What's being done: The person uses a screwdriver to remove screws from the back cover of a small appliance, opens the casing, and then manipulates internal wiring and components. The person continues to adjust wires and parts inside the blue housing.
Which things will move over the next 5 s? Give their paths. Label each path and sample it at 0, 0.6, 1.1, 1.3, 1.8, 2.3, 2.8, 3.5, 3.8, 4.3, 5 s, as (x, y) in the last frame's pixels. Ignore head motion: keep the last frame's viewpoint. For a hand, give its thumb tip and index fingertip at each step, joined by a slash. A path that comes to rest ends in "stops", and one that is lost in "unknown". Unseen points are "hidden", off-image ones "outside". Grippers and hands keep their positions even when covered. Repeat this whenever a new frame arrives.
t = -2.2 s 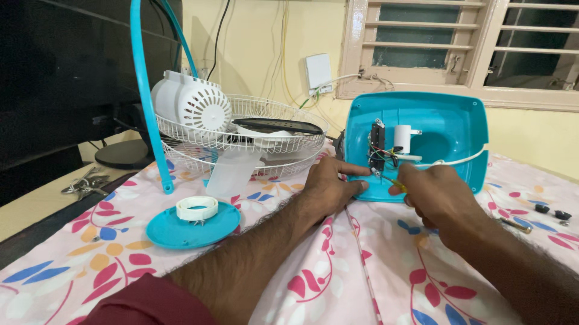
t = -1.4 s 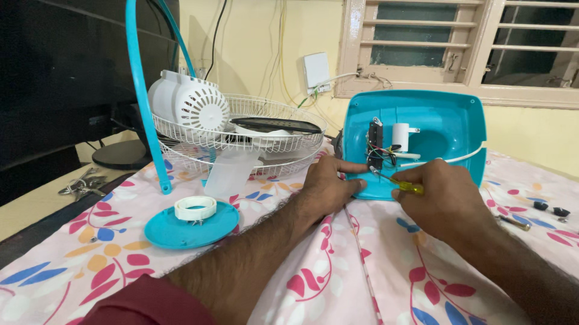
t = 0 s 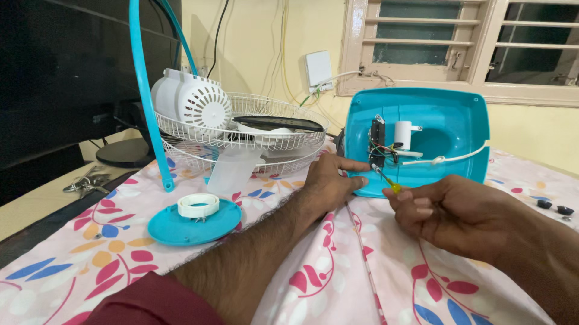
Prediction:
yellow-handled screwdriver: (394, 186) (396, 179) (407, 197) (407, 196) (398, 174) (401, 185) (386, 180) (412, 195) (412, 201) (403, 201) (392, 179)
right hand: (410, 197)/(394, 196) (401, 188)/(407, 197) (402, 189)/(397, 207) (397, 184)/(392, 199) (397, 180)/(397, 171) (398, 187)/(388, 196) (390, 196)/(386, 185) (400, 188)/(398, 199) (404, 190)/(403, 202) (396, 192)/(398, 206) (397, 189)/(402, 185)

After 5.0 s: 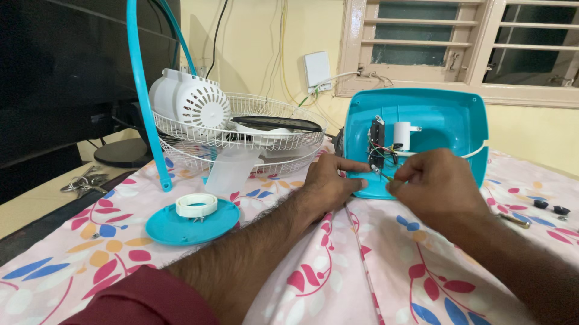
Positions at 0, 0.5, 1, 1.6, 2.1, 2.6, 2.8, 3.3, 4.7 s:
yellow-handled screwdriver: (390, 179) (380, 175) (385, 176) (393, 181) (392, 177) (406, 190) (404, 198) (390, 187) (388, 175)
right hand: (394, 188)/(400, 184) (389, 181)/(402, 191) (391, 179)/(398, 191) (402, 173)/(393, 196) (392, 189)/(397, 192) (401, 179)/(398, 192) (396, 189)/(392, 196) (400, 187)/(377, 200) (395, 180)/(400, 195)

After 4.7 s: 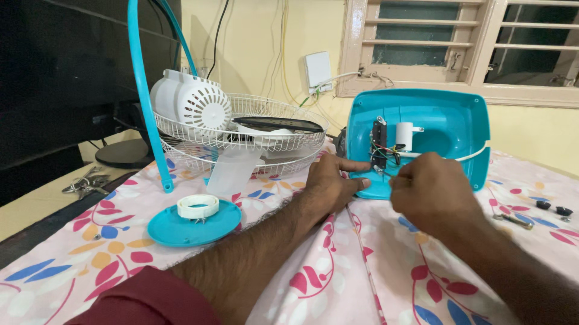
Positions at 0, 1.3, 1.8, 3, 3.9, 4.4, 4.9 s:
yellow-handled screwdriver: (391, 176) (381, 179) (387, 172) (390, 177) (400, 176) (398, 176) (422, 176)
left hand: (367, 184)/(365, 167) (360, 176)/(360, 159) (356, 177)/(356, 162) (358, 181)/(365, 173) (362, 182)/(365, 171) (362, 182)/(365, 172) (371, 176)/(357, 173)
right hand: (398, 181)/(403, 196) (390, 187)/(402, 182) (395, 172)/(398, 187) (398, 178)/(405, 190) (385, 175)/(402, 180) (390, 182)/(393, 170) (412, 178)/(397, 173)

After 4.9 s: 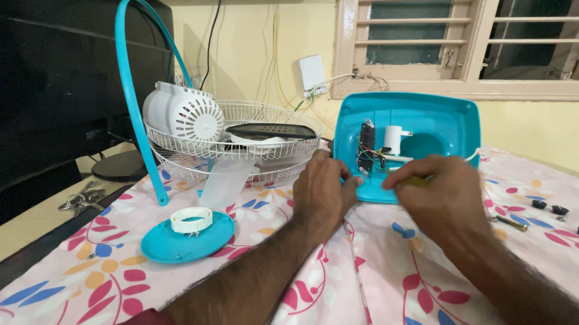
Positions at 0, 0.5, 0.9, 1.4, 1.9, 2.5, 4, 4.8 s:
yellow-handled screwdriver: (409, 182) (400, 169) (394, 171) (390, 175) (388, 181) (382, 187) (381, 193) (380, 192)
left hand: (359, 184)/(346, 181) (359, 179)/(367, 168) (360, 176)/(360, 178) (362, 177)/(364, 169) (353, 178)/(355, 175) (350, 181)/(353, 176) stops
right hand: (399, 185)/(384, 181) (422, 175)/(414, 168) (407, 186)/(402, 181) (404, 190)/(401, 185) (405, 191)/(401, 188) (398, 196)/(395, 195) (393, 198)/(392, 199) (394, 199)/(392, 199)

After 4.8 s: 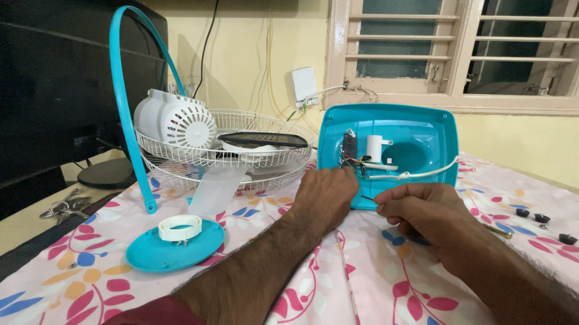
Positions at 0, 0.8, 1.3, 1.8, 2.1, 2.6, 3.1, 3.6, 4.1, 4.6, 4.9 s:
yellow-handled screwdriver: (370, 200) (404, 207) (414, 196) (546, 214) (549, 216) (466, 154) (369, 142) (375, 144) (370, 141) (374, 140) (375, 138)
blue fan base housing: (388, 156) (390, 155) (388, 156) (388, 157) (389, 157) (389, 157) (392, 157) (398, 157) stops
left hand: (340, 191)/(342, 185) (365, 189)/(366, 183) (384, 198)/(374, 190) (369, 187)/(354, 186) (366, 187)/(351, 188) (331, 156)/(312, 139) (351, 176)/(321, 139) (355, 177)/(330, 152) (350, 188)/(327, 155) (346, 192)/(328, 154) (345, 192)/(327, 151)
right hand: (383, 207)/(382, 206) (387, 187)/(381, 195) (402, 189)/(403, 191) (510, 216)/(514, 221) (517, 220)/(522, 216) (463, 171)/(466, 142) (374, 150)/(377, 157) (382, 147)/(384, 163) (374, 139)/(384, 150) (378, 146)/(383, 139) (381, 147)/(374, 135)

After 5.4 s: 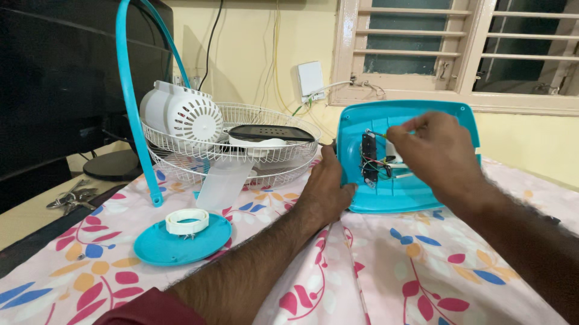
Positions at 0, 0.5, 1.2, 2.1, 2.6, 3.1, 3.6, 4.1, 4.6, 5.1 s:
yellow-handled screwdriver: (383, 135) (376, 136) (390, 135) (379, 136) (380, 132) (381, 135) (398, 134) (399, 130) (398, 127) (403, 151)
left hand: (351, 187)/(332, 148) (353, 188)/(332, 152) (354, 188)/(334, 154) (353, 189)/(333, 152) (353, 186)/(332, 148) (352, 189)/(332, 152) (353, 188)/(330, 156) (358, 189)/(341, 151) (347, 183)/(330, 146) (355, 166)/(334, 155)
right hand: (394, 134)/(406, 139) (386, 135)/(383, 148) (390, 143)/(399, 147) (387, 137)/(380, 146) (391, 139)/(401, 138) (389, 127)/(407, 157) (380, 138)/(406, 149) (390, 139)/(388, 129) (401, 149)/(403, 147) (409, 147)/(406, 157)

